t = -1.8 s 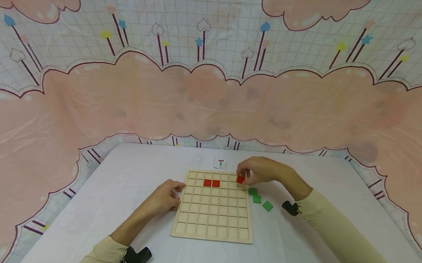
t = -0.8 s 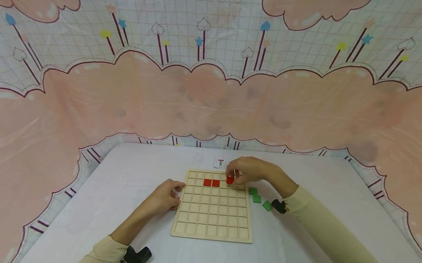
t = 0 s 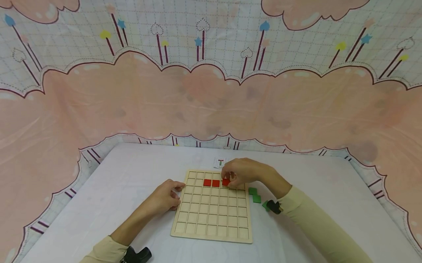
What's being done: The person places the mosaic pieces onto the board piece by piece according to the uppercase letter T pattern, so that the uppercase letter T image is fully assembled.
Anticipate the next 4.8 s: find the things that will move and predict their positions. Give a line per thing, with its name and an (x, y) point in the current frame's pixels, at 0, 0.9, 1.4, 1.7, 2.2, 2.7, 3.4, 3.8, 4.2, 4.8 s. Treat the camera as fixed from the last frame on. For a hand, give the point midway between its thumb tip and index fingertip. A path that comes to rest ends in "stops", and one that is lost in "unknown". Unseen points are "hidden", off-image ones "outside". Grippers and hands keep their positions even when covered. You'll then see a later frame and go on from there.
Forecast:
right hand: (221, 183) (219, 184) (220, 183) (225, 184) (235, 185) (243, 188) (245, 191) (247, 192) stops

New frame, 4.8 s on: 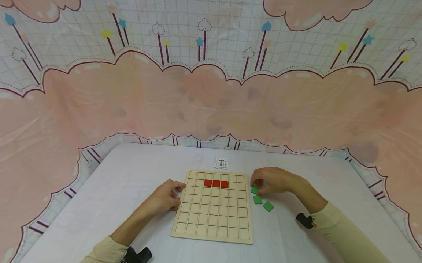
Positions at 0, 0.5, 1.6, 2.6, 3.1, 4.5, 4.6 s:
green square tile: (255, 190) (254, 190) (254, 189) (244, 185) (238, 184) (225, 187) (224, 187)
right hand: (250, 192) (250, 192) (250, 190) (239, 186) (233, 187) (220, 188) (219, 188)

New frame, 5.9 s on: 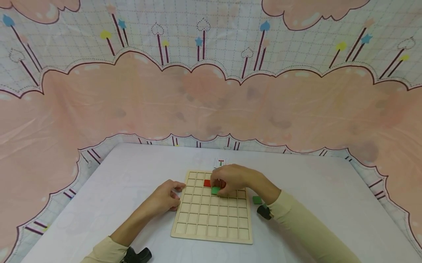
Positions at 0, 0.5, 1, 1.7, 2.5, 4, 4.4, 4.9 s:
right hand: (211, 191) (210, 192) (215, 190) (229, 189) (243, 195) (253, 201) stops

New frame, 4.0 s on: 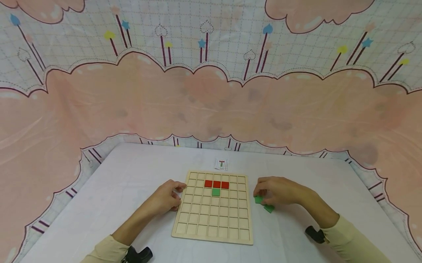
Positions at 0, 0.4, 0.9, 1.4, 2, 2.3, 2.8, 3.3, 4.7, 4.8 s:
green square tile: (258, 200) (259, 200) (259, 199) (259, 198) (255, 193) (251, 190) (244, 190) (238, 192) (222, 195) (221, 195)
right hand: (254, 201) (254, 201) (254, 201) (254, 200) (251, 194) (247, 192) (240, 192) (233, 194) (217, 197) (217, 198)

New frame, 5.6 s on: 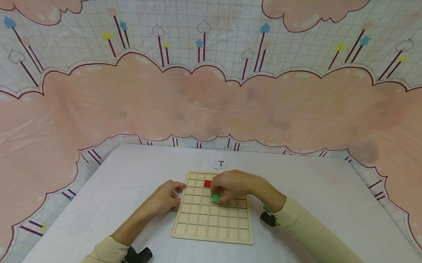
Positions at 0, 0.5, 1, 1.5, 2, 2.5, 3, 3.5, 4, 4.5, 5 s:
right hand: (212, 199) (211, 201) (211, 201) (211, 200) (220, 197) (232, 194) (246, 198) (255, 204) (262, 208) stops

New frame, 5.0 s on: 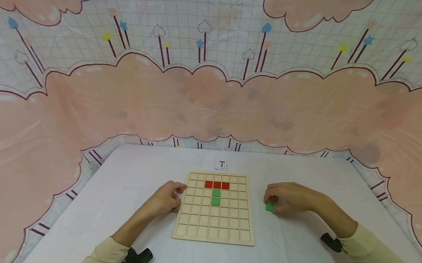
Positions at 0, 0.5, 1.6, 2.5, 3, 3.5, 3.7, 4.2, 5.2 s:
green square tile: (270, 207) (269, 206) (261, 201) (248, 200) (241, 200) (234, 202) (230, 203) (221, 207) (215, 210)
right hand: (264, 208) (264, 208) (258, 202) (244, 201) (236, 203) (228, 203) (225, 204) (217, 208) (212, 210)

